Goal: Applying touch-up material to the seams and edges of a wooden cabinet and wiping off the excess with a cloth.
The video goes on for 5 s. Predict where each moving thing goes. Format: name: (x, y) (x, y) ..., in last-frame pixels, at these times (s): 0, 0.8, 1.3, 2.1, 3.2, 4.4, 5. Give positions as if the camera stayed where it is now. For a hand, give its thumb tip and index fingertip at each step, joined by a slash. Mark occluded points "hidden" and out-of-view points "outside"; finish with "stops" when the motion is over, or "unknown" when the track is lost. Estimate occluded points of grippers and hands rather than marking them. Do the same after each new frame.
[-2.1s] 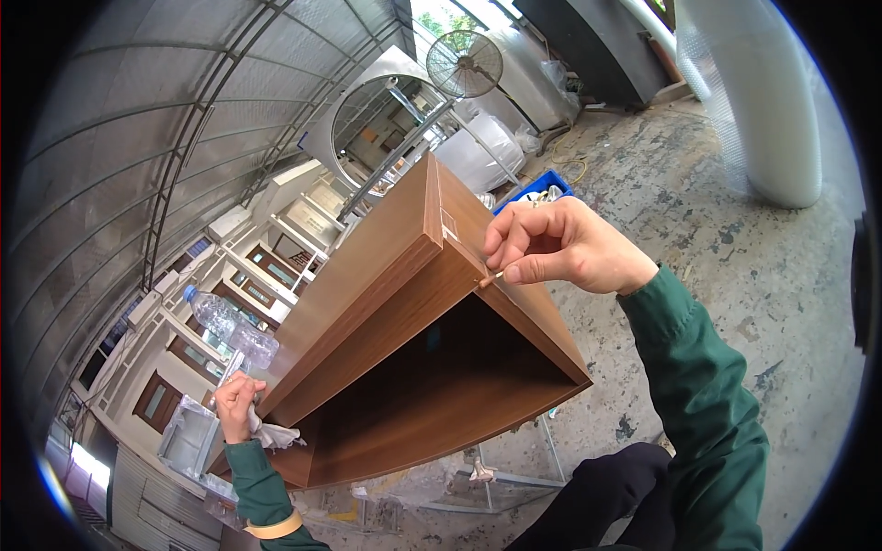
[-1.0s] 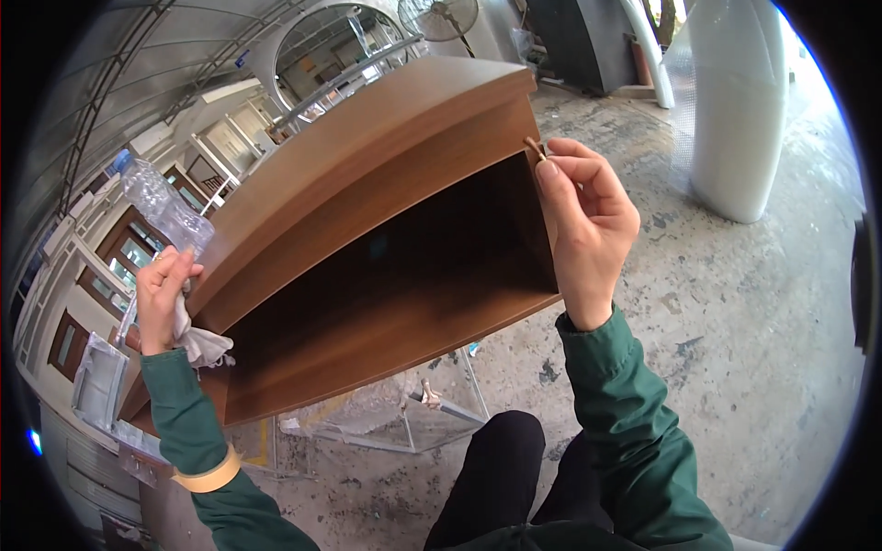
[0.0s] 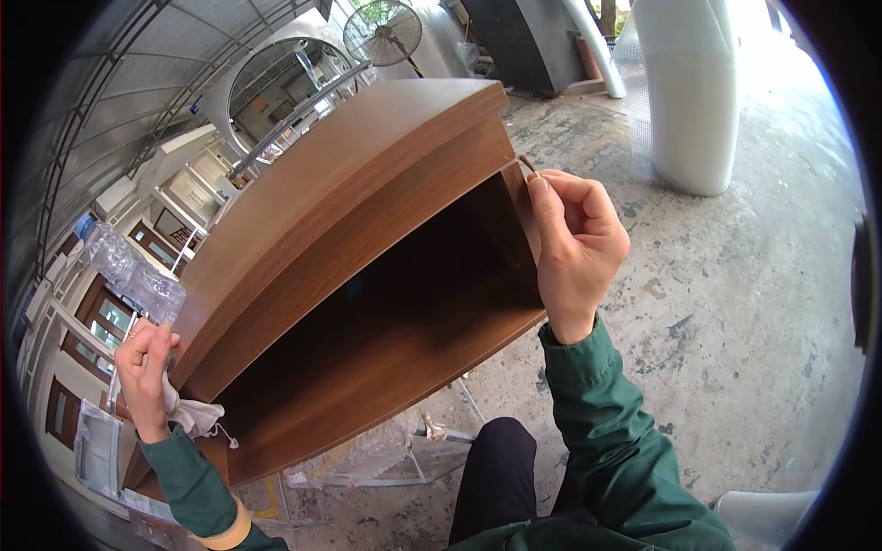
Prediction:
brown-tipped cotton swab: (531, 168) (534, 167) (526, 173) (528, 175) (498, 197) (469, 211) (448, 223)
right hand: (540, 183)/(542, 182) (546, 181)/(547, 183) (538, 184)/(542, 186) (533, 189)/(541, 191) (510, 214)/(516, 213) (476, 222)/(483, 219) (452, 235)/(461, 228)

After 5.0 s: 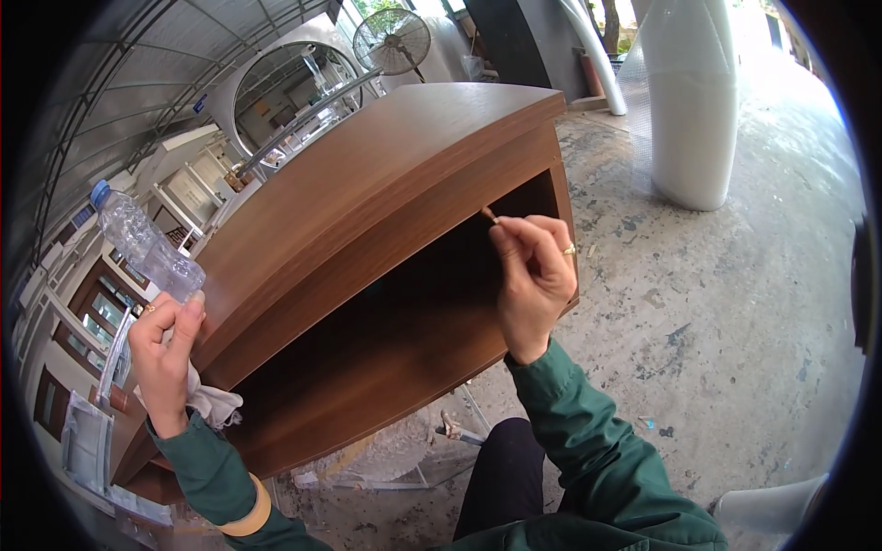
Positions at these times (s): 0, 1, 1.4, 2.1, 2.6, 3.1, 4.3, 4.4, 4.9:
brown-tipped cotton swab: (492, 216) (474, 231) (466, 240) (457, 243) (411, 274) (376, 305) (520, 296) (527, 300) (494, 324)
white cloth rag: (209, 402) (208, 402) (209, 402) (208, 403) (207, 401) (205, 402) (167, 385) (168, 374) (181, 450)
left hand: (191, 302)/(193, 335) (202, 303)/(191, 337) (205, 305)/(192, 340) (205, 305)/(192, 341) (206, 303)/(195, 338) (208, 302)/(196, 337) (230, 279)/(224, 305) (232, 270)/(227, 298) (123, 371)/(125, 359)
right hand: (494, 228)/(504, 221) (472, 243)/(481, 235) (461, 254)/(470, 247) (449, 257)/(458, 251) (411, 284)/(415, 278) (380, 309)/(383, 302) (514, 312)/(503, 310) (519, 318)/(506, 312) (478, 404)/(464, 394)

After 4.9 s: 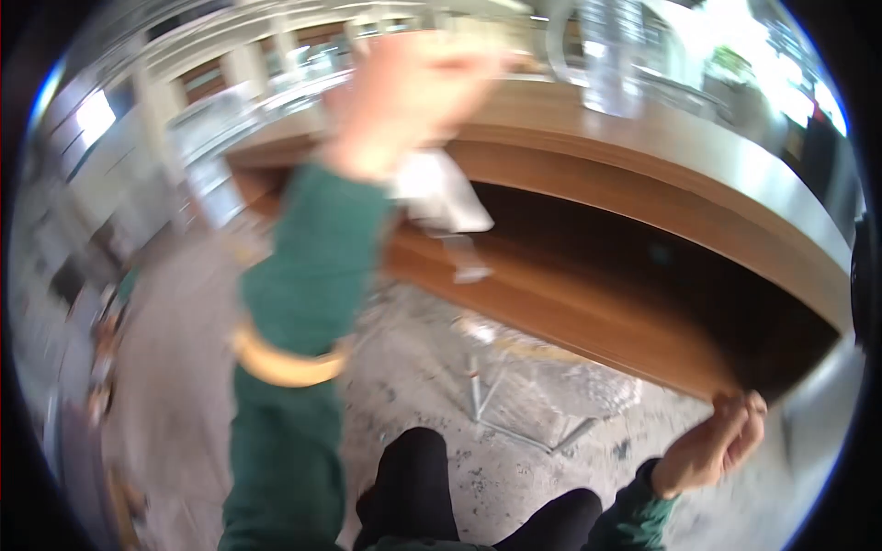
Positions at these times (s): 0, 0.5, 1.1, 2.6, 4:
brown-tipped cotton swab: (779, 382) (776, 375) (767, 293) (711, 261) (694, 251)
white cloth rag: (438, 193) (353, 166) (338, 165) (340, 165) (350, 161)
left hand: (494, 68)/(491, 66) (422, 83)/(405, 104) (390, 86)/(381, 104) (392, 87)/(383, 106) (411, 85)/(395, 110)
right hand: (739, 419)/(742, 405) (759, 378)/(765, 373) (757, 299)/(759, 301) (710, 271)/(718, 274) (681, 257)/(688, 257)

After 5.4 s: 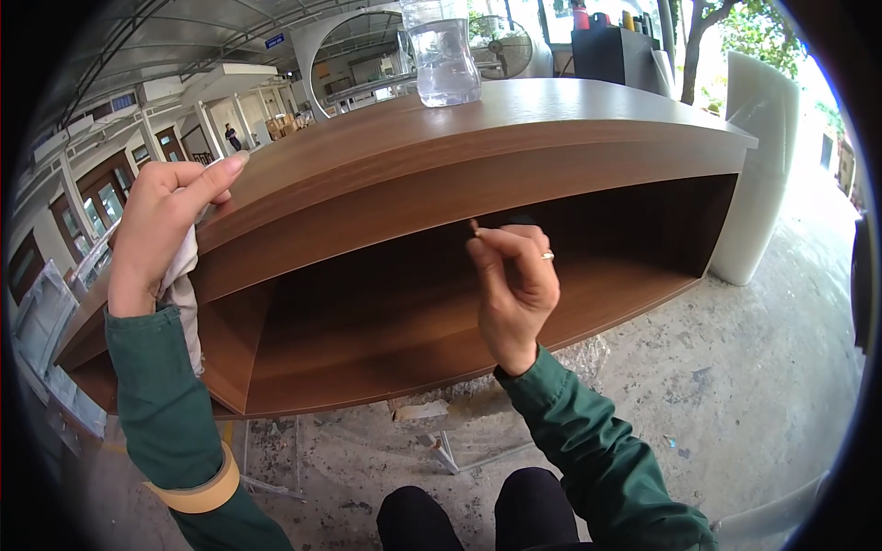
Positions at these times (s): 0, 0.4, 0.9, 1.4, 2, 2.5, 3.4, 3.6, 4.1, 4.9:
brown-tipped cotton swab: (475, 227) (483, 218) (481, 219) (460, 222) (417, 235) (400, 315) (440, 308) (454, 305) (424, 259) (414, 245)
white cloth rag: (183, 292) (184, 286) (192, 274) (195, 272) (194, 270) (190, 290) (94, 345) (101, 344) stops
left hand: (233, 165)/(217, 214) (239, 160)/(215, 214) (247, 164)/(220, 215) (253, 160)/(222, 215) (253, 163)/(221, 216) (241, 167)/(219, 212) (104, 244)/(108, 252) (141, 254)/(149, 244) (136, 250)/(147, 240) (129, 252)/(142, 243)
right hand: (480, 241)/(485, 238) (477, 235)/(485, 231) (470, 237)/(477, 234) (448, 242)/(455, 238) (409, 255)/(414, 252) (406, 326)/(409, 323) (420, 361)/(417, 361) (437, 331)/(437, 317) (413, 275)/(417, 273) (400, 261)/(408, 258)

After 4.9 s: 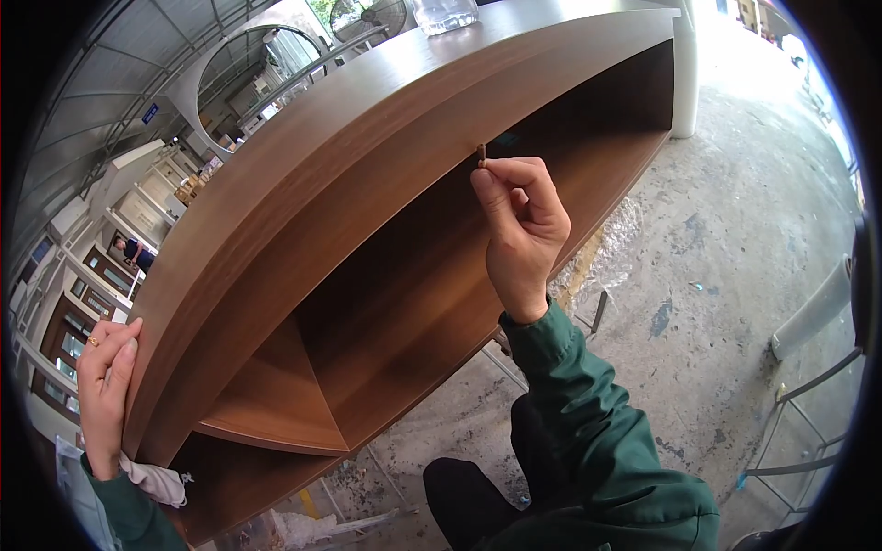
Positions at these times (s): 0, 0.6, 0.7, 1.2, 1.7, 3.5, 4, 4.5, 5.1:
brown-tipped cotton swab: (482, 156) (477, 161) (458, 176) (437, 194) (416, 216) hidden hidden hidden (277, 439)
white cloth rag: (156, 481) (155, 481) (155, 481) (155, 480) (152, 480) (175, 466) (174, 448) (152, 528) (148, 524)
left hand: (125, 346)/(135, 328) (127, 346)/(134, 328) (127, 346)/(135, 329) (128, 344)/(138, 327) (134, 344)/(139, 323) (160, 326)/(160, 313) (149, 348)/(152, 359) (106, 456)/(110, 473) (110, 456)/(114, 460)
right hand: (473, 179)/(483, 170) (464, 187)/(476, 179) (451, 199)/(461, 191) (429, 216)/(438, 209) (407, 237)/(416, 229) unknown

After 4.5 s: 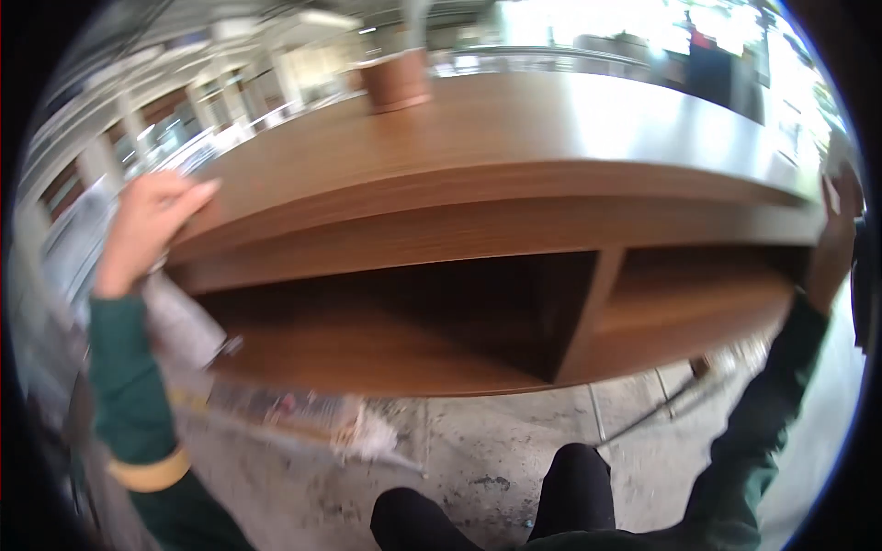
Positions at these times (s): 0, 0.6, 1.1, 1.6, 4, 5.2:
brown-tipped cotton swab: hidden (656, 327) (625, 281) (605, 262) (579, 256) (424, 273)
left hand: (206, 190)/(183, 214) (218, 192)/(209, 204) (204, 200)/(206, 203) (199, 200)/(205, 200) (204, 198)/(210, 196) (208, 198)/(216, 197)
right hand: (839, 194)/(835, 164) (651, 333)/(657, 333) (605, 288)/(617, 291) (582, 271)/(597, 276) (566, 268)/(578, 268) (434, 282)/(431, 280)

